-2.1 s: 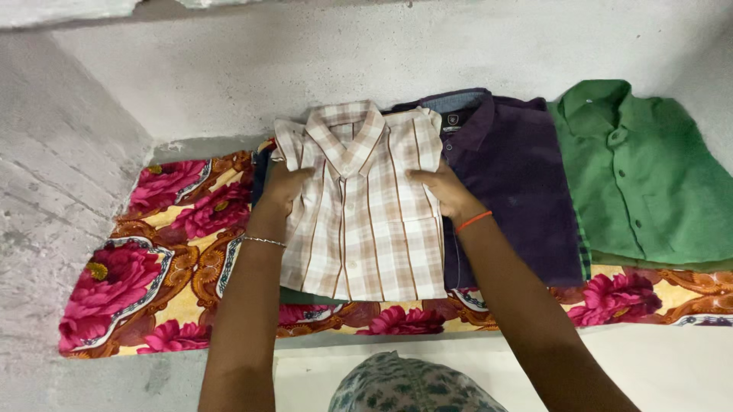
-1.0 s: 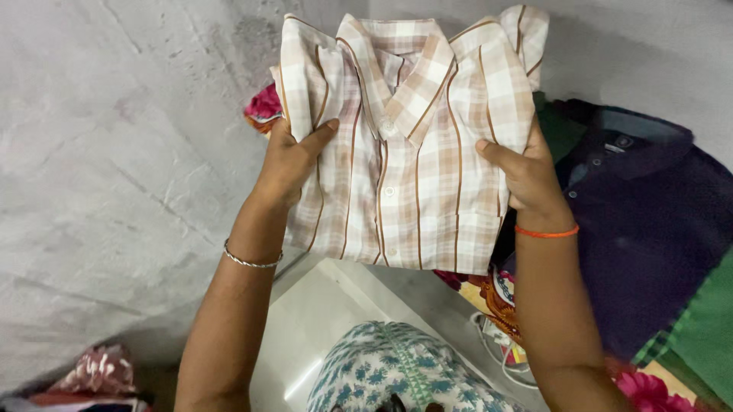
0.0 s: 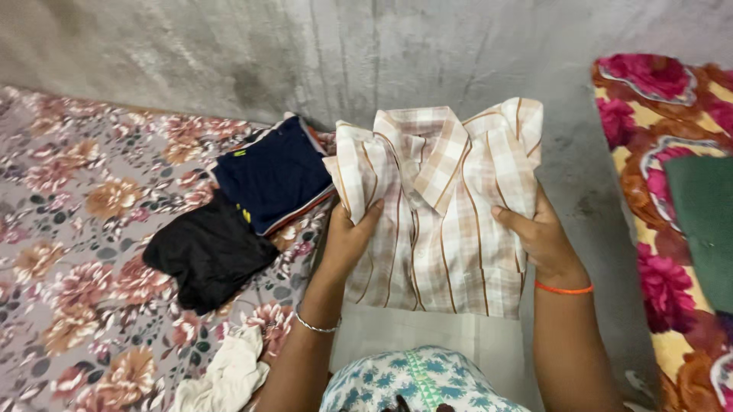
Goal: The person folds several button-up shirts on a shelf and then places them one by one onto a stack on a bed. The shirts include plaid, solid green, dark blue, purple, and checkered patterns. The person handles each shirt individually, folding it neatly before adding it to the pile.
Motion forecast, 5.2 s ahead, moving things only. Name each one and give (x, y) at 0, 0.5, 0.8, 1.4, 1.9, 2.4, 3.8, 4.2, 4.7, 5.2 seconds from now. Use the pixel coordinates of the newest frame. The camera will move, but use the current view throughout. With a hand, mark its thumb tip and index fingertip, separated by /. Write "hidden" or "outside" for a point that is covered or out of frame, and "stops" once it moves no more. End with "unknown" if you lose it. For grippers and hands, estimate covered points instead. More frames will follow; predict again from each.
white and beige plaid shirt: (435, 214) (312, 226) (268, 231) (261, 216) (260, 195) (271, 212) (254, 201) (254, 201) (254, 201) hidden
left hand: (381, 205)/(379, 188) (281, 236)/(282, 229) (243, 243)/(243, 238) (244, 232)/(245, 229) (243, 218)/(244, 227) (257, 268)/(244, 274) (296, 236)/(286, 220) (383, 215)/(382, 190) (532, 206)/(538, 183) (622, 171)/(611, 159)
right hand: (497, 212)/(503, 167) (368, 214)/(364, 182) (320, 218)/(317, 192) (304, 212)/(306, 194) (304, 198)/(310, 183) (319, 240)/(325, 232) (343, 244)/(343, 237) (411, 221)/(412, 211) (605, 226)/(623, 212) (657, 236)/(688, 213)

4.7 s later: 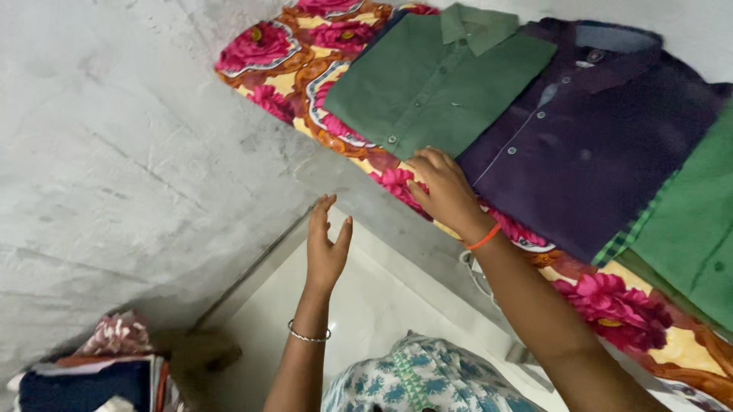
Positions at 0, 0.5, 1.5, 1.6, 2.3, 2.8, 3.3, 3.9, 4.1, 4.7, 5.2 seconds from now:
dark sage green shirt: (441, 86) (441, 86) (441, 86) (441, 86) (478, 82) (475, 84) (468, 65) (465, 62) (455, 68) (455, 81) (464, 83)
left hand: (349, 221)/(333, 196) (378, 122)/(362, 113) (352, 44)/(362, 39) (361, 41)/(371, 40) (405, 56)/(399, 12) (407, 57)/(406, 63) (391, 44)/(398, 38) (381, 49)/(389, 49) (375, 35)/(387, 43) (405, 1)/(413, 17) (423, 4)/outside
right hand: (409, 184)/(409, 162) (445, 157)/(444, 124) (483, 136)/(496, 103) (499, 125)/(520, 95) (562, 93)/(555, 88) (474, 142)/(513, 94) (508, 152)/(526, 109) (549, 96)/(522, 86) (549, 76)/(526, 70) (563, 18)/(543, 20) (549, 30)/(556, 18)

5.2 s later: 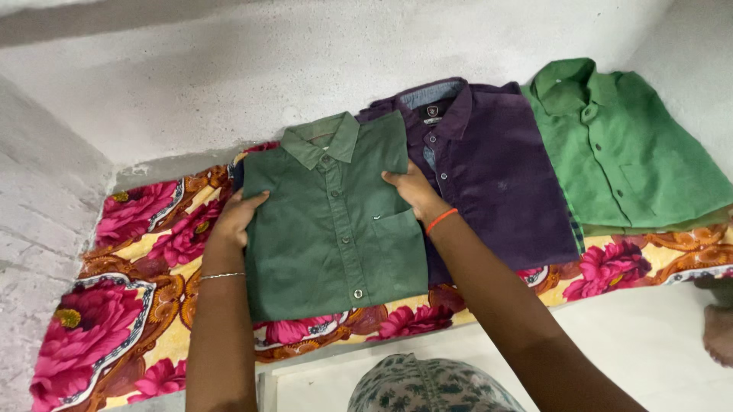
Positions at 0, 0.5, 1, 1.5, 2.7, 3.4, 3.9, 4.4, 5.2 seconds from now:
dark sage green shirt: (334, 223) (341, 197) (346, 189) (272, 287) outside hidden hidden hidden outside
left hand: (268, 192)/(265, 186) (272, 166)/(273, 149) (270, 177)/(269, 164) (159, 256)/(167, 235) outside unknown
right hand: (384, 174)/(382, 162) (400, 157)/(402, 132) (415, 175)/(426, 137) (389, 206)/(391, 189) outside outside outside outside outside

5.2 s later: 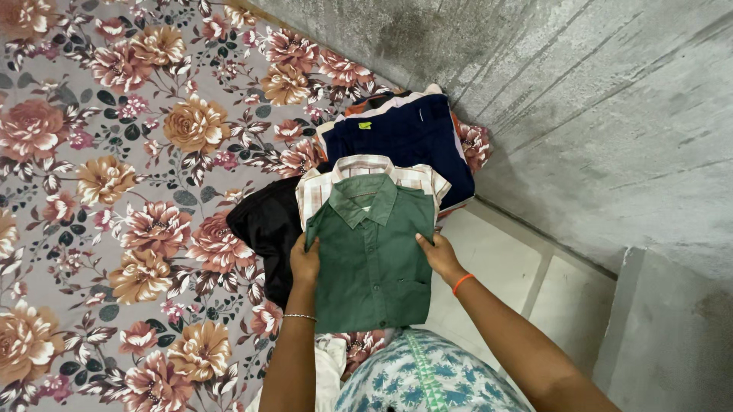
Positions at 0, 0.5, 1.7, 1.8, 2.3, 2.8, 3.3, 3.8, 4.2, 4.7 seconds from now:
dark sage green shirt: (371, 254) (372, 246) (433, 275) (433, 275) hidden hidden hidden hidden hidden hidden
left hand: (317, 239)/(315, 234) (321, 253)/(310, 247) (558, 314)/(568, 278) (623, 348)/(639, 312) outside outside outside outside outside outside
right hand: (418, 236)/(415, 239) (420, 247)/(429, 224) (575, 322)/(577, 304) (636, 349)/(640, 330) outside outside outside outside outside outside

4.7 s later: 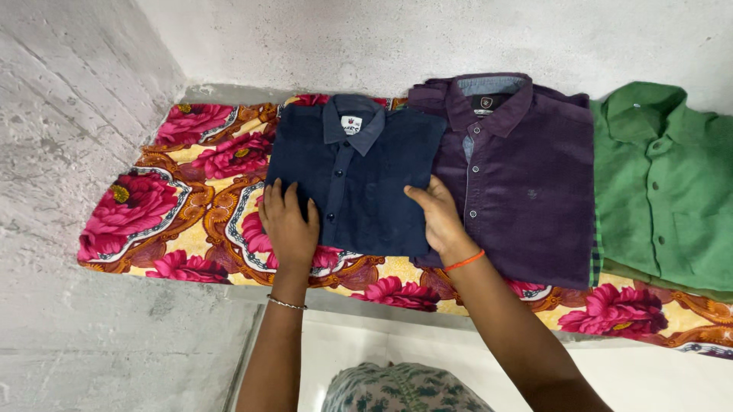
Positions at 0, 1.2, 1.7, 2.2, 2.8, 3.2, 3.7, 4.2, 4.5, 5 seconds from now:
navy blue button-up shirt: (353, 180) (370, 165) (365, 170) (363, 172) (354, 180) (330, 210) (270, 292) outside outside outside
left hand: (310, 201)/(292, 183) (310, 161)/(308, 171) (304, 155)/(307, 161) (313, 166)/(313, 157) (303, 173)/(302, 155) (273, 203)/(268, 173) (192, 305)/(171, 267) outside outside outside
right hand: (405, 189)/(404, 175) (420, 167)/(421, 156) (421, 153)/(415, 157) (409, 152)/(408, 148) (397, 163)/(398, 143) (373, 180)/(371, 151) (318, 238)/(310, 206) (191, 384)/(169, 349) outside outside

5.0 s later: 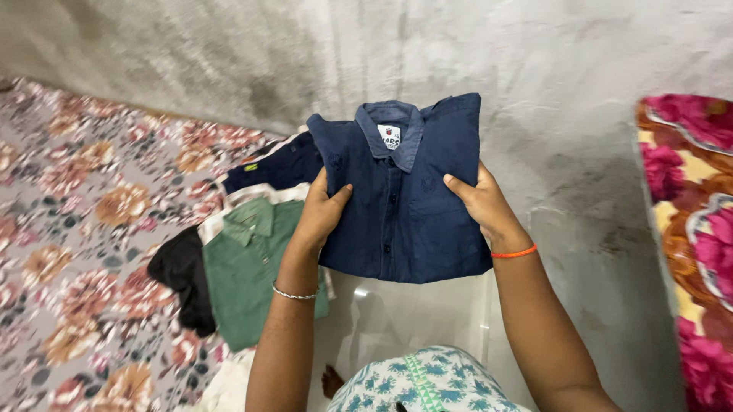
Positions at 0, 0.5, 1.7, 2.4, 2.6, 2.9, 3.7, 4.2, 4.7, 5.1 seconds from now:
navy blue button-up shirt: (403, 197) (305, 208) (262, 237) (270, 246) (271, 245) (272, 240) (274, 230) (274, 230) (274, 230) hidden
left hand: (352, 186)/(346, 157) (266, 208)/(257, 186) (229, 264)/(222, 251) (230, 290)/(227, 293) (230, 289)/(226, 289) (236, 276)/(222, 273) (333, 242)/(319, 212) (424, 257)/(422, 219) (619, 278)/(645, 236) outside
right hand: (446, 177)/(449, 151) (343, 185)/(342, 170) (299, 229)/(302, 215) (308, 255)/(315, 254) (311, 258)/(316, 253) (317, 248)/(326, 234) (340, 240)/(340, 213) (433, 255)/(441, 228) (618, 279)/(646, 248) outside

